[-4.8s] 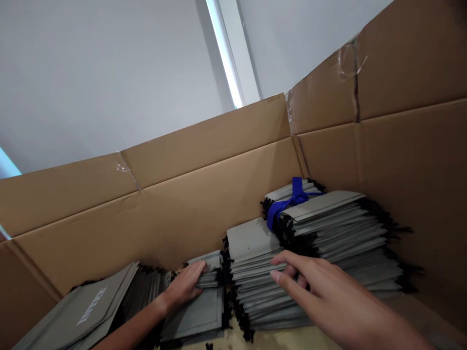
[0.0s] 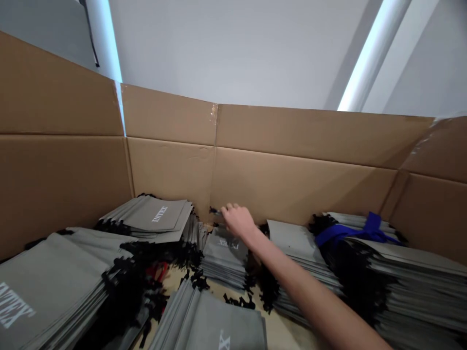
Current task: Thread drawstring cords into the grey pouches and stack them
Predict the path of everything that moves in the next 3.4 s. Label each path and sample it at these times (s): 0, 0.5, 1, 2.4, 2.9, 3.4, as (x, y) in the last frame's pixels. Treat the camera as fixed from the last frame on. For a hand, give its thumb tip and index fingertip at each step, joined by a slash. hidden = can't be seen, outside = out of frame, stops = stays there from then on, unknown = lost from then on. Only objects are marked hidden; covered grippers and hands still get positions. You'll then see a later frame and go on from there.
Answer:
small stack of grey pouches: (229, 229) (230, 247) (238, 257) stops
right hand: (226, 219)/(222, 215) (216, 242)/(222, 249) outside outside outside outside

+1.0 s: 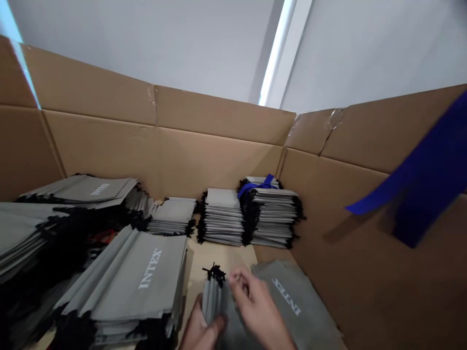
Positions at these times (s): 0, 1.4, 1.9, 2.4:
bundle of grey pouches with black cords: (215, 303) (212, 315) (216, 315) (216, 320)
left hand: (227, 311)/(220, 290) (218, 310)/(212, 296) unknown
right hand: (229, 273)/(228, 285) (220, 305)/(219, 285) (226, 312)/(225, 280) (226, 311)/(225, 318)

